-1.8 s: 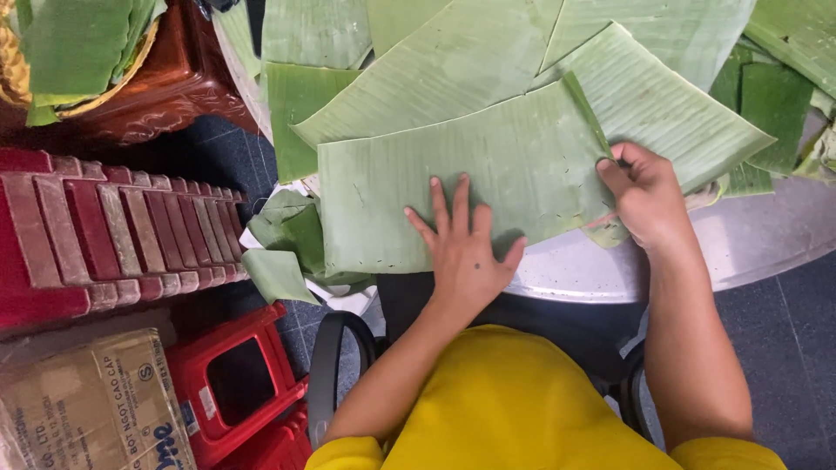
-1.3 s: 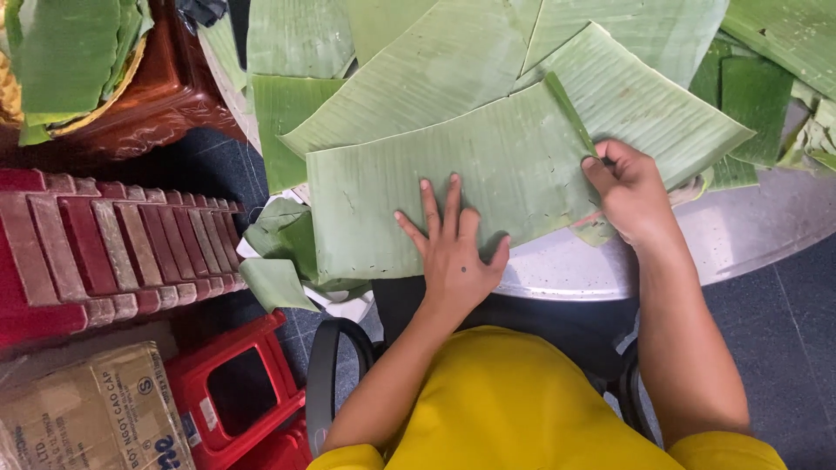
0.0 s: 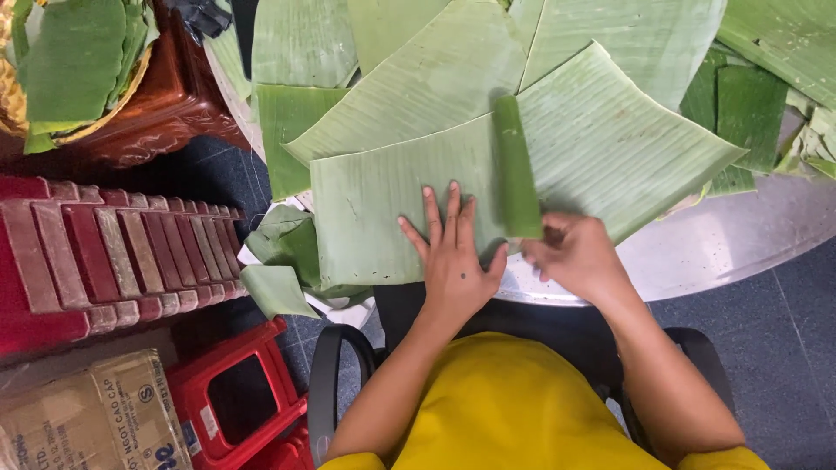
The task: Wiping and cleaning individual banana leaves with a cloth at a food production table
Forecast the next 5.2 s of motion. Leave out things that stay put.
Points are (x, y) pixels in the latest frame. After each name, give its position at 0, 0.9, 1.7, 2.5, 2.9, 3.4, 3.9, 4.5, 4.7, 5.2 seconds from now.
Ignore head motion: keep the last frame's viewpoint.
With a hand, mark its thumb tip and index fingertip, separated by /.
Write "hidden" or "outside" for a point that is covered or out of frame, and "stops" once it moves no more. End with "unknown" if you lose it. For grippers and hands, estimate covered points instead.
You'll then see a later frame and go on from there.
rectangular banana leaf sheet: (411, 209) (397, 209) (409, 213) (450, 217) (484, 254) (491, 263) (516, 288) (515, 169) (542, 158) (532, 153)
curled banana leaf strip: (516, 167) (492, 182) (648, 48) hidden hidden hidden hidden hidden hidden hidden
grey cloth with green trim: hidden hidden hidden hidden hidden (697, 220) (770, 232) (813, 222) outside (595, 177)
left hand: (501, 246)/(473, 201) (500, 254)/(479, 205) (509, 250)/(497, 204) (378, 179)/(369, 174) (415, 245)/(408, 207) (439, 260)/(420, 230) (454, 276)/(463, 261) (453, 223)/(441, 179) (471, 245)/(460, 214) (578, 242)/(577, 231)
right hand: (521, 250)/(519, 239) (533, 250)/(545, 213) (720, 39)/(710, 47) (722, 156)/(716, 166) (639, 218)/(656, 186) (692, 245)/(717, 210) (755, 229)/(770, 222) (795, 223)/(821, 195) (831, 223)/outside (583, 184)/(588, 152)

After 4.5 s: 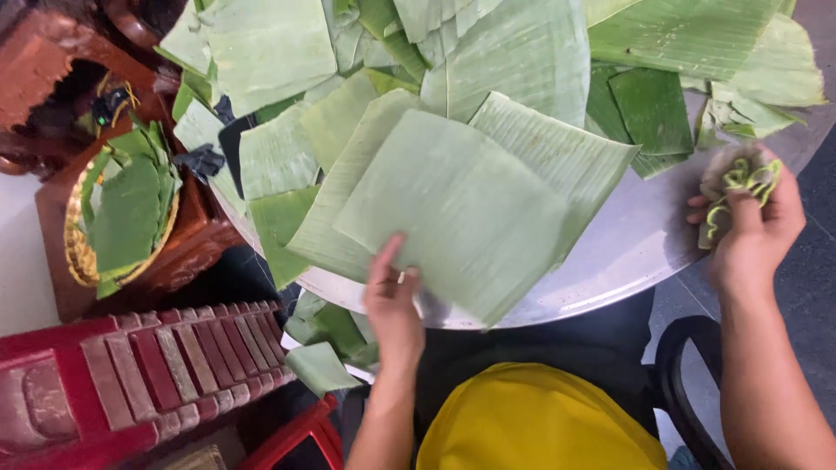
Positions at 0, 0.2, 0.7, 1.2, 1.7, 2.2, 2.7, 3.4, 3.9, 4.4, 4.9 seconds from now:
rectangular banana leaf sheet: (455, 213) (475, 198) (468, 195) (475, 203) (482, 207) (489, 212) (502, 233) (510, 238) (511, 236) (518, 238) (474, 215)
grey cloth with green trim: (738, 187) (754, 189) (526, 202) (503, 216) (487, 186) (467, 178) (461, 141) (417, 262) (564, 303) (572, 151) (708, 141)
left hand: (415, 272)/(393, 239) (438, 287)/(418, 263) (529, 261)/(525, 251) (504, 297)/(504, 274) (500, 303)/(502, 281) (503, 308)/(500, 285) (478, 303)/(475, 279) (416, 290)/(404, 268) (443, 299)/(444, 269) (535, 314)/(540, 288) (404, 236)/(370, 230)
right hand: (734, 190)/(748, 158) (753, 184)/(766, 158) (523, 208)/(514, 181) (498, 234)/(498, 222) (499, 205)/(496, 196) (478, 189)/(480, 181) (478, 154)/(472, 144) (429, 273)/(421, 272) (592, 304)/(561, 304) (593, 164)/(576, 145) (725, 138)/(730, 126)

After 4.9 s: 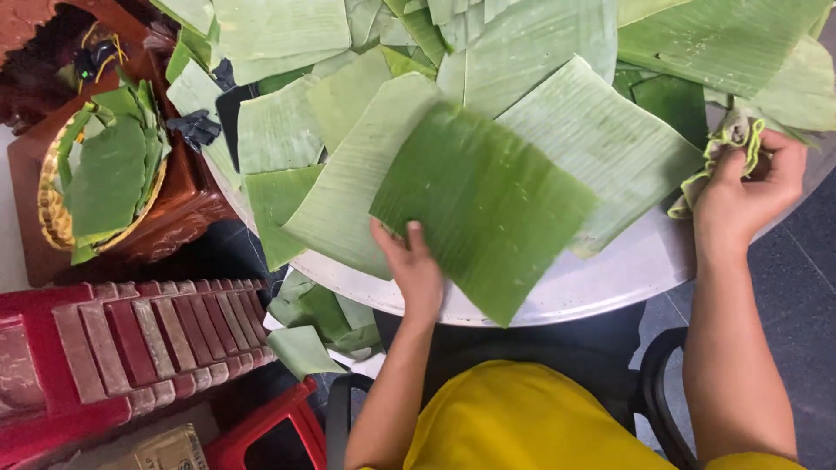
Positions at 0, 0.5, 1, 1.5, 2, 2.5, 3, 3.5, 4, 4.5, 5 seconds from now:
rectangular banana leaf sheet: (483, 209) (476, 204) (476, 206) (500, 237) (497, 247) (498, 244) (412, 279) (301, 326) (326, 313) stops
grey cloth with green trim: (725, 154) (485, 251) (469, 178) (437, 278) (409, 196) (427, 163) (572, 155) (541, 177) (577, 180) (593, 202) (606, 192)
square ribbed banana leaf: (601, 150) (601, 150) (601, 150) (601, 150) (601, 150) (601, 150) (563, 187) (557, 191) (553, 193) (561, 191) (543, 196)
left hand: (410, 225)/(374, 216) (500, 324)/(501, 309) (493, 320)/(497, 307) (459, 308)/(464, 300) (457, 312)/(462, 299) (484, 323)/(475, 303) (288, 322)/(316, 319) (256, 365)/(240, 381) (513, 310)/(519, 291) (549, 302)/(548, 277) (543, 309)/(535, 283)
right hand: (742, 152)/(749, 141) (494, 254)/(492, 247) (477, 185)/(485, 184) (454, 282)/(445, 283) (425, 197)/(417, 198) (452, 173)/(443, 167) (595, 176)/(581, 147) (565, 185)/(547, 167) (600, 184)/(594, 182) (604, 219)/(602, 221) (619, 201)/(625, 179)

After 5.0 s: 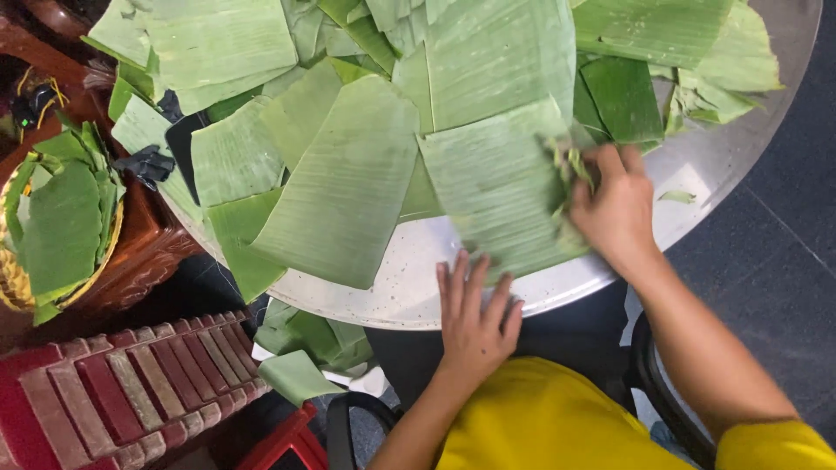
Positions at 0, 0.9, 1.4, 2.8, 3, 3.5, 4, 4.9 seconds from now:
grey cloth with green trim: (570, 176) (441, 289) (441, 290) (496, 305) (445, 288) (402, 298) (401, 242) (620, 121)
square ribbed banana leaf: (507, 189) (444, 231) (445, 229) (428, 242) (468, 237) (465, 239) (473, 247) (455, 219)
left hand: (524, 301)/(513, 275) (496, 325)/(483, 308) (470, 325)/(468, 316) (411, 310)/(417, 289) (456, 323)/(459, 307) (448, 324)/(453, 313) (451, 324)/(455, 308) (397, 257)/(348, 245)
right hand: (583, 183)/(586, 161) (476, 291)/(445, 280) (460, 305)/(453, 299) (542, 311)/(492, 300) (476, 302)/(451, 292) (414, 291)/(399, 293) (416, 239)/(410, 235) (641, 116)/(636, 96)

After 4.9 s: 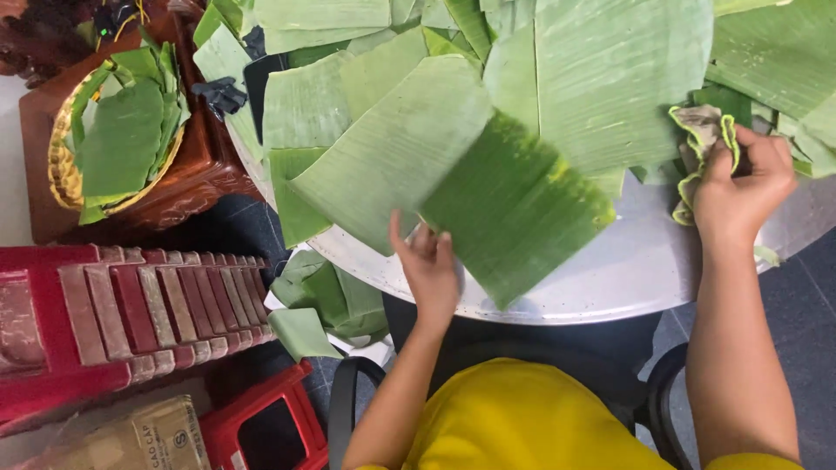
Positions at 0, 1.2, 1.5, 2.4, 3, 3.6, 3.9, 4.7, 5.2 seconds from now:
grey cloth with green trim: (701, 150) (506, 149) (457, 161) (590, 123) (602, 118) (445, 283) (547, 179) (523, 162) (492, 170)
square ribbed banana leaf: (517, 209) (508, 223) (515, 219) (327, 299) stops
long tapered banana leaf: (395, 150) (395, 150) (395, 150) (395, 150) (436, 148) (484, 193) (480, 204) (473, 207) (480, 227)
left hand: (444, 236)/(397, 213) (502, 322)/(509, 315) (504, 320)/(508, 314) (277, 327)/(255, 341) (389, 252)/(404, 265) (490, 334)/(496, 326) (486, 329)/(490, 320) (477, 325)/(476, 322) (473, 326)/(484, 301)
right hand: (726, 150)/(726, 128) (512, 185)/(503, 170) (478, 165)/(482, 165) (613, 118)/(606, 94) (626, 114)/(619, 89) (471, 286)/(458, 281) (565, 212)/(569, 199) (536, 197)/(553, 192) (520, 192)/(500, 170)

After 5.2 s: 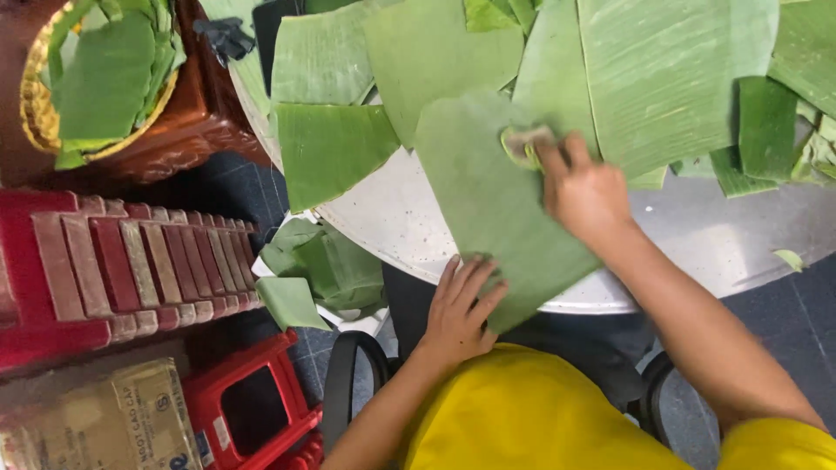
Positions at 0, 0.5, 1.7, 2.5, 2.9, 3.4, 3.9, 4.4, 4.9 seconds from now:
grey cloth with green trim: (526, 146) (498, 125) (721, 61) (558, 131) (541, 187) (552, 122) (456, 152) (449, 201) (421, 197)
long tapered banana leaf: (503, 206) (517, 235) (515, 210) (478, 165) (495, 171) (526, 195) (523, 194) (531, 191) (534, 189)
left hand: (492, 308)/(509, 283) (494, 321)/(521, 310) (382, 186)/(373, 167) (499, 255)/(506, 236) (497, 264)/(500, 239) (506, 270)/(514, 256) (489, 256)/(496, 243) (460, 248)/(459, 227) (459, 244)/(458, 225)
right hand: (554, 172)/(536, 146) (525, 142)/(513, 126) (754, 60)/(749, 27) (559, 170)/(544, 160) (574, 204)/(548, 187) (576, 139)/(561, 114) (487, 173)/(466, 155) (474, 209)/(451, 205) (449, 211)/(433, 205)

